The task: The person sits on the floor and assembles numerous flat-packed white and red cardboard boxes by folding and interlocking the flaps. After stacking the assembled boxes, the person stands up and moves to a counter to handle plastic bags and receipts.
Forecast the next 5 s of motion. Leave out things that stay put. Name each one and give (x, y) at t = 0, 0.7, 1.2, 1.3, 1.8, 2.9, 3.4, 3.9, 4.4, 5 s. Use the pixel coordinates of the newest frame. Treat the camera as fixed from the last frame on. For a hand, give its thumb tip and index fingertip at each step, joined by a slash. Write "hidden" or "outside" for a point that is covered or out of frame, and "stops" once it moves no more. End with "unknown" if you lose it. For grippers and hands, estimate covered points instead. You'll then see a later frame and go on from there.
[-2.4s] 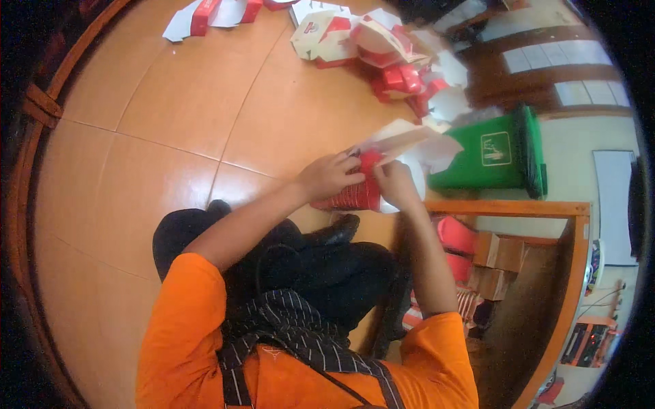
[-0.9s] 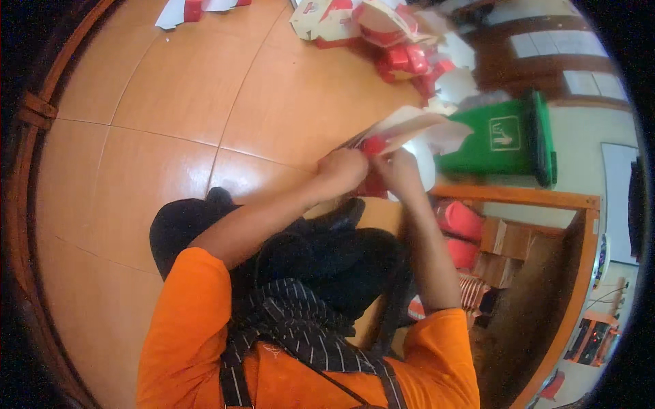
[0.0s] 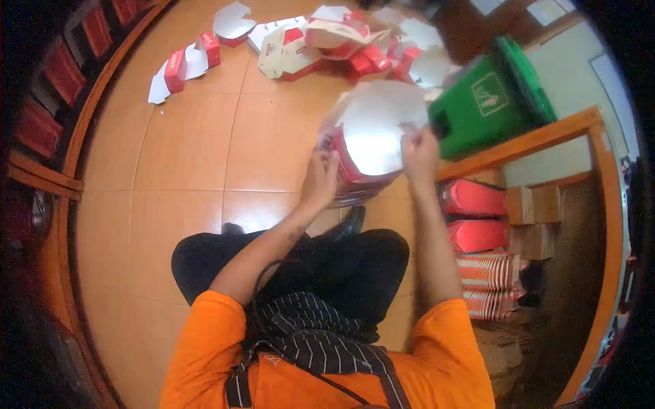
red and white cardboard box: (372, 135) (371, 150) (355, 144) (348, 139) (304, 127) (304, 127) (304, 127) (304, 127) (304, 127) hidden
red and white cardboard box: (368, 59) (368, 59) (368, 59) (368, 59) (368, 59) (284, 254) (278, 235) (316, 217) (426, 156) (333, 131)
left hand: (336, 154)/(332, 150) (333, 131)/(321, 128) (308, 124)/(305, 128) (300, 121)/(297, 124) (241, 153)/(240, 150) (250, 287)/(237, 252) (232, 269)/(238, 254) (287, 223)/(287, 209) (266, 174)/(269, 152) (281, 179)/(282, 172)
right hand: (401, 138)/(407, 136) (394, 164)/(400, 145) (381, 161)/(380, 149) (374, 156)/(374, 144) (364, 89)/(365, 87) (330, 271)/(322, 271) (316, 233)/(302, 215) (359, 200)/(342, 198) (368, 176)/(370, 162) (342, 121)/(348, 98)

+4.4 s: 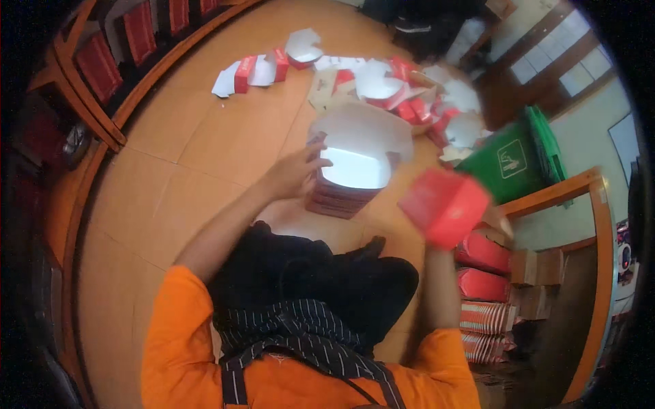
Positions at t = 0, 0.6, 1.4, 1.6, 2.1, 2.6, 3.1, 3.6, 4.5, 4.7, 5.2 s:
red and white cardboard box: (448, 208) (368, 164) (369, 162) (369, 159) (369, 160) (370, 157) (362, 158) (361, 159) (364, 164) (363, 157) (360, 156)
left hand: (318, 184)/(327, 166) (328, 193)/(331, 187) (330, 197)/(337, 192) (331, 198)/(338, 193) (331, 190)/(337, 180) (326, 175)/(332, 171) (325, 174)/(333, 162) (331, 147)/(322, 151) (328, 156)/(310, 159) (323, 165)/(304, 165) (310, 195)/(307, 197)
right hand: (401, 208)/(404, 198) (386, 159)/(395, 141) (353, 190)/(357, 188) (352, 188)/(355, 189) (346, 173)/(352, 173) (344, 166)/(349, 167) (371, 146)/(375, 157) (392, 161)/(383, 164) (389, 174)/(378, 175) (398, 179)/(387, 181) (432, 113)/(437, 113)

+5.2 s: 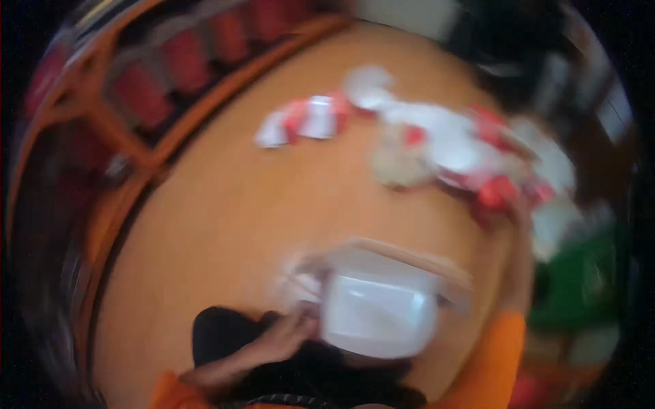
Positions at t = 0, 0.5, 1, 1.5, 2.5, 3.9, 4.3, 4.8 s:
red and white cardboard box: (498, 192) (571, 242) (241, 387) (265, 382) (489, 346) (453, 327) stops
left hand: (314, 318)/(317, 312) (283, 338)/(277, 319) (222, 363)/(214, 338) (235, 359)/(246, 343) (187, 318)/(212, 306) (72, 184)/(75, 192) (69, 150)/(68, 162) outside
right hand: (517, 189)/(524, 189) (541, 251)/(542, 244) (269, 403)/(273, 396) (332, 369)/(325, 340) (480, 328)/(482, 315) (266, 244)/(267, 260) (307, 52)/(308, 71) (328, 23)/(322, 40)

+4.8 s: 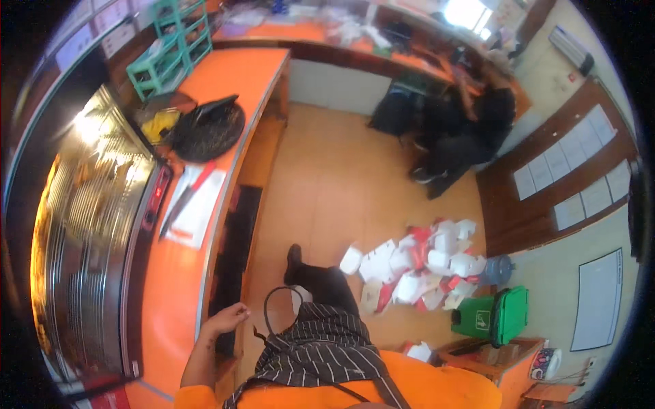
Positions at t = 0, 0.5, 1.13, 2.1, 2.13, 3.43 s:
black cap: hidden (445, 22) (445, 22) (445, 22) (445, 22) outside
left hand: (250, 313)/(247, 315) (268, 183)/(266, 190) (309, 50)/(308, 50) (296, 52)/(295, 55) (296, 51)/(295, 54) (314, 4)/(313, 5)
right hand: (376, 336)/(374, 340) (341, 174)/(343, 176) (373, 71)/(372, 71) (406, 49)/(410, 48) (407, 47)/(410, 46) outside

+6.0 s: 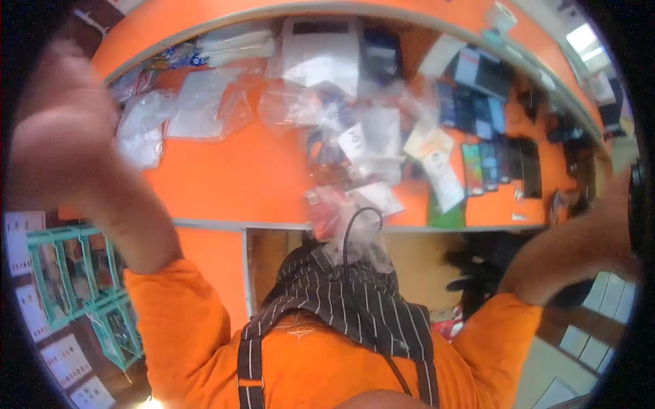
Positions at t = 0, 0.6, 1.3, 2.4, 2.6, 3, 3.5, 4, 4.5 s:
clear plastic bag: (287, 104) (287, 104) (231, 210) (259, 114) (271, 110) (266, 126) (266, 126) hidden hidden
clear plastic bag: (205, 102) (205, 102) (205, 102) (205, 102) (205, 102) (205, 102) (206, 121) (229, 109) (335, 141)
left hand: (90, 24)/(101, 5) (282, 71)/(281, 49) (229, 203)/(220, 195) (211, 104)/(209, 106) (188, 108)/(190, 110) (188, 116)/(190, 116) (172, 130)/(175, 125) (195, 127)/(192, 117) (333, 79)/(328, 56)
right hand: (605, 150)/(601, 120) (368, 70)/(371, 64) (253, 179)/(235, 159) (257, 88)/(258, 83) (281, 90)/(281, 89) (227, 116)/(221, 111) (194, 113)/(203, 114) (233, 112)/(238, 104) (346, 147)/(355, 121)

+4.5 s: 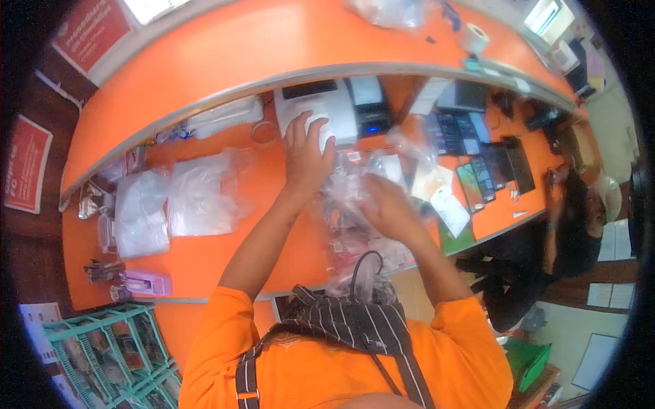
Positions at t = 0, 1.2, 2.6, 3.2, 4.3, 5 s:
clear plastic bag: (346, 199) (317, 178) hidden hidden hidden hidden
white paper receipt: (319, 131) (366, 96) outside outside outside hidden
left hand: (335, 142)/(326, 119) (378, 97)/(370, 79) outside outside unknown
right hand: (362, 206)/(364, 180) (351, 136)/(350, 119) outside outside outside outside

